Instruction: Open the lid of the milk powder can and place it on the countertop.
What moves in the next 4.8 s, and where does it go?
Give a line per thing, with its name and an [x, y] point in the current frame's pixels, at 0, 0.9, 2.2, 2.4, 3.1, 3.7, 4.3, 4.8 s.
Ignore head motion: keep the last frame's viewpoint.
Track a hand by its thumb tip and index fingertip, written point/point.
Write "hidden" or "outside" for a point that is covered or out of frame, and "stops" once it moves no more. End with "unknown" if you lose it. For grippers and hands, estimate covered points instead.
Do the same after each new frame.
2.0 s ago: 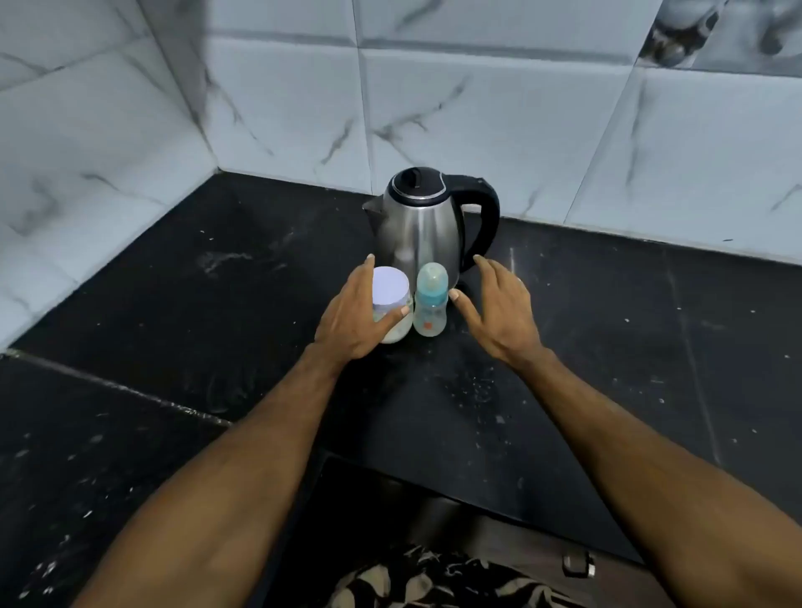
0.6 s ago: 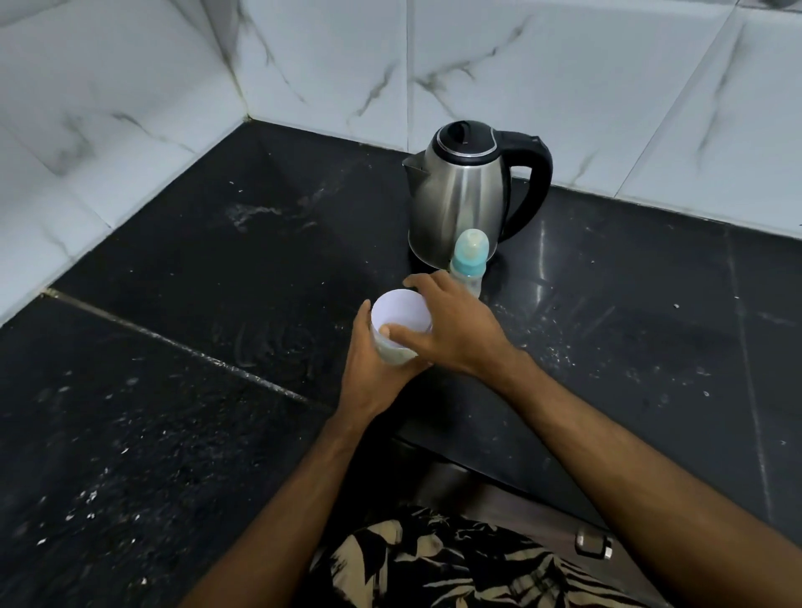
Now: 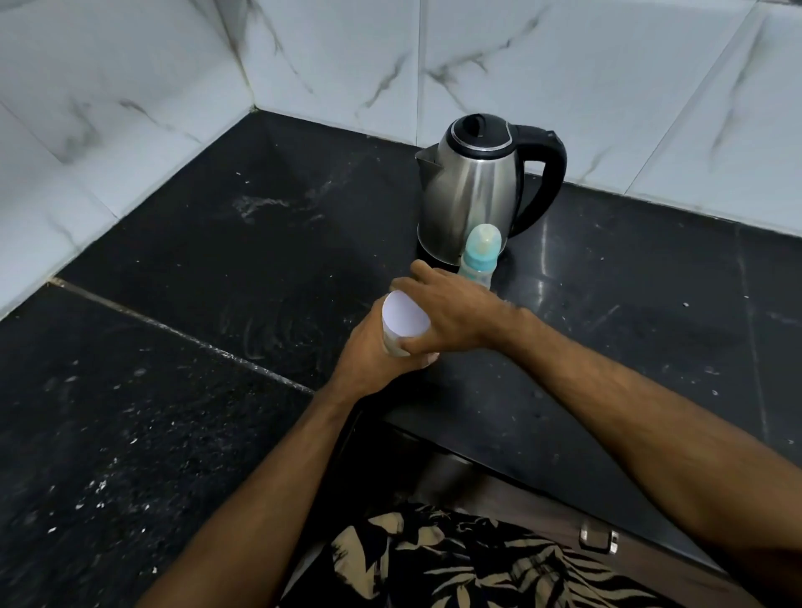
clear milk powder jar: [397, 343] [398, 342] [394, 340] [394, 341] [411, 333] stops
round lavender jar lid: [406, 313] [407, 313] [405, 310] [405, 310] [417, 287] [468, 371] [470, 386] [470, 387]
left hand: [440, 359]/[404, 293] [431, 359]/[408, 306] [435, 361]/[413, 292] [435, 358]/[407, 299] [440, 355]/[423, 293] [434, 359]/[405, 297] [432, 362]/[406, 298] [427, 353]/[387, 282]
right hand: [394, 342]/[391, 286] [403, 346]/[383, 282] [394, 342]/[388, 265] [393, 337]/[392, 271] [404, 310]/[400, 254] [460, 397]/[476, 353] [468, 419]/[474, 356] [471, 383]/[494, 318]

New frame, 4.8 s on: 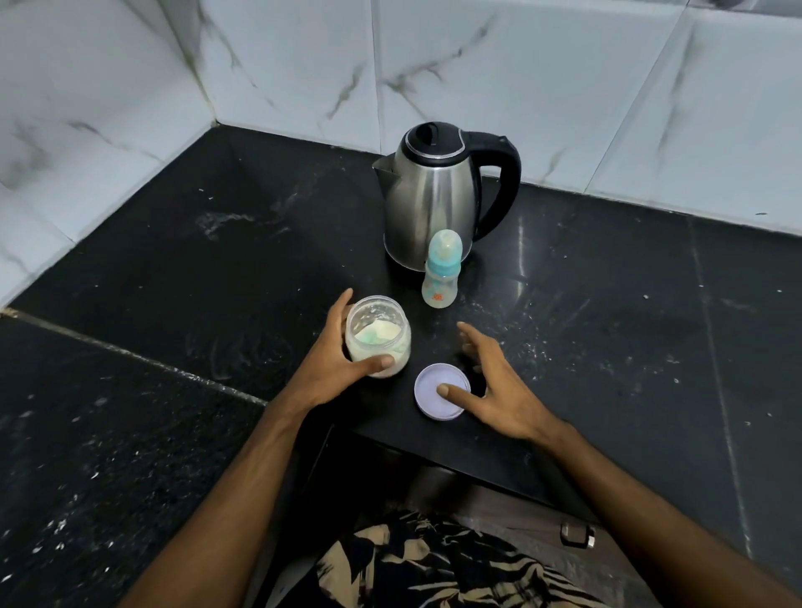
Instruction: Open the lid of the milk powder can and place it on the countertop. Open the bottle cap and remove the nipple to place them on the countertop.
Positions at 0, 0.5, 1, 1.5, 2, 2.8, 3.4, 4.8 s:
small clear baby bottle: [440, 287] [440, 287] [464, 287] [498, 315] [493, 322] stops
clear dome bottle cap: [445, 246] [445, 246] [477, 245] [516, 280] [512, 283] [604, 255] [616, 315] [625, 313]
bottle nipple with turquoise ring: [444, 263] [444, 263] [473, 261] [506, 297] [500, 303] [500, 295] [499, 295] [507, 291]
left hand: [393, 361]/[352, 293] [418, 256]/[400, 217] [462, 259]/[455, 215] [515, 324]/[499, 282] [515, 326]/[504, 289] [516, 327]/[502, 287] [515, 329]/[502, 288] [508, 329]/[508, 288]
right hand: [440, 388]/[460, 321] [442, 266]/[468, 220] [459, 263]/[475, 226] [495, 297]/[511, 257] [485, 297]/[509, 259] [577, 260]/[611, 239] [591, 320]/[617, 300] [491, 309]/[510, 257]

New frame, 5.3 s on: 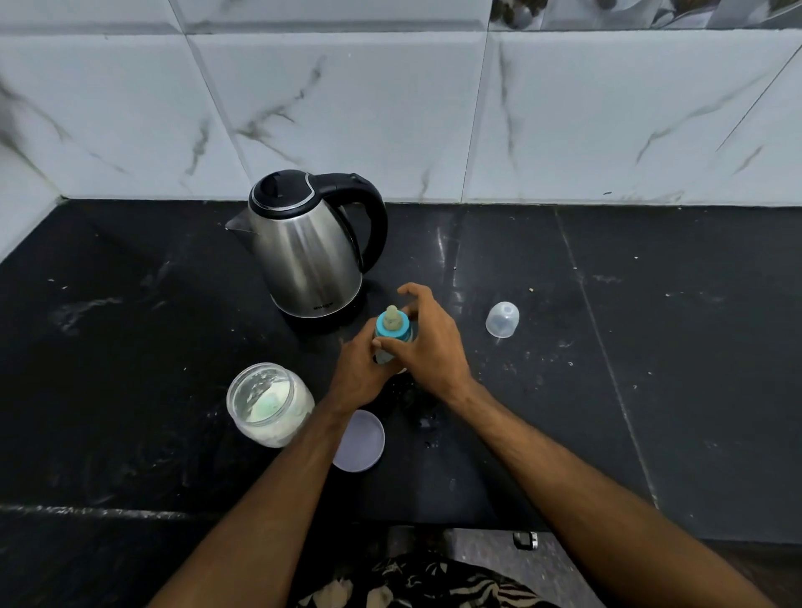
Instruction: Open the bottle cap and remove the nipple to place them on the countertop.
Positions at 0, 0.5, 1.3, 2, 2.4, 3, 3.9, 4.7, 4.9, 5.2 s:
right hand: [374, 342]/[400, 291] [378, 353]/[388, 288] [383, 345]/[392, 288] [384, 344]/[390, 290] [380, 341]/[392, 294] [373, 338]/[398, 293] [378, 340]/[393, 291] [379, 336]/[388, 302] [371, 340]/[388, 297] [377, 345]/[385, 291]

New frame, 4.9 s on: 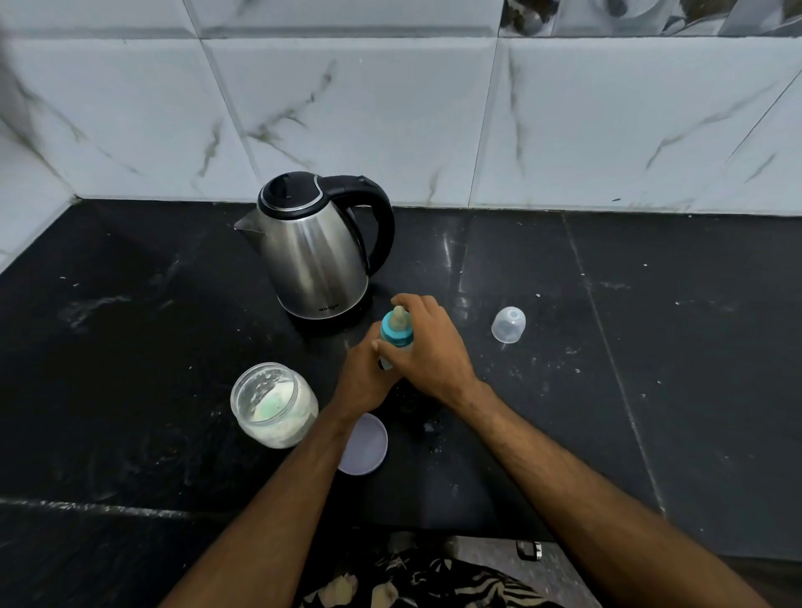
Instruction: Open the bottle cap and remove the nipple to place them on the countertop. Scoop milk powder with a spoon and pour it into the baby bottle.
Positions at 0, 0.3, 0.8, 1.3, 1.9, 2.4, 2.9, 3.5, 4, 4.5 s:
bottle nipple with turquoise ring: [399, 326] [399, 325] [397, 327] [414, 314] [504, 360] [510, 364] stops
left hand: [414, 361]/[400, 325] [414, 361]/[402, 327] [415, 363]/[402, 322] [416, 361]/[402, 321] [415, 367]/[400, 329] [415, 367]/[400, 330] [416, 369]/[401, 329] [377, 413]/[343, 367] [296, 448]/[277, 462] [302, 433]/[253, 375]
right hand: [376, 342]/[394, 299] [382, 347]/[390, 293] [383, 348]/[391, 282] [398, 333]/[412, 284] [495, 382]/[497, 332] [508, 386]/[511, 335] [506, 384]/[520, 328] [445, 379]/[451, 349] [331, 400]/[327, 394] [277, 391]/[265, 389]

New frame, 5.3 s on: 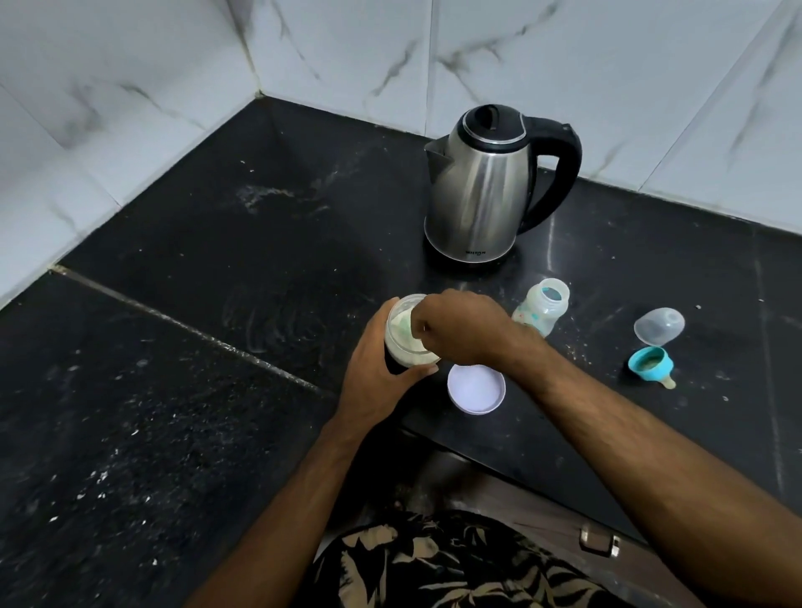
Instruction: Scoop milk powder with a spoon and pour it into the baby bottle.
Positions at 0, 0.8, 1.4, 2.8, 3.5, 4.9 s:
clear milk powder jar: [407, 335] [405, 336] [416, 328] [408, 331] [416, 328] [414, 319]
small mint green measuring spoon: [403, 326] [400, 331] [410, 318] [400, 327] [411, 318] [426, 296]
left hand: [434, 366]/[398, 303] [434, 363]/[401, 303] [437, 359]/[409, 295] [431, 361]/[397, 299] [436, 359]/[402, 295] [430, 353]/[405, 285]
right hand: [425, 328]/[422, 326] [413, 317]/[411, 322] [428, 303]/[430, 302] [406, 315]/[406, 313] [432, 301]/[438, 303] [455, 284]/[462, 285]

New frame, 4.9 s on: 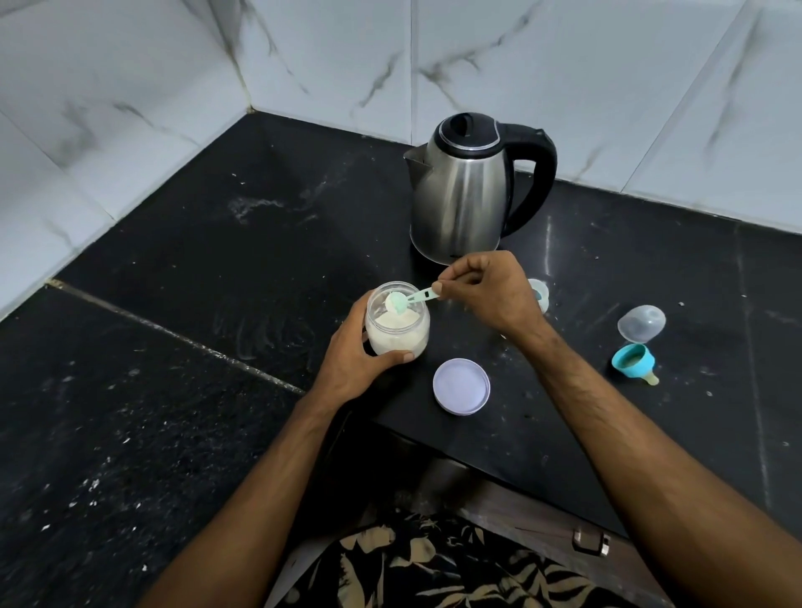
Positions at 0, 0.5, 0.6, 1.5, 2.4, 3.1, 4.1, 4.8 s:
small mint green measuring spoon: [407, 300] [401, 312] [402, 308] [406, 302] [512, 250] [557, 281] [537, 290] [531, 298]
left hand: [413, 356]/[387, 289] [415, 356]/[387, 289] [414, 356]/[387, 290] [415, 358]/[387, 291] [501, 297]/[461, 233] [551, 319]/[523, 283] stops
right hand: [435, 287]/[441, 287] [423, 297]/[431, 296] [426, 295]/[433, 294] [432, 289]/[437, 289] [549, 243]/[554, 247] [593, 278]/[598, 282] [562, 280]/[558, 281] [542, 294]/[535, 286]

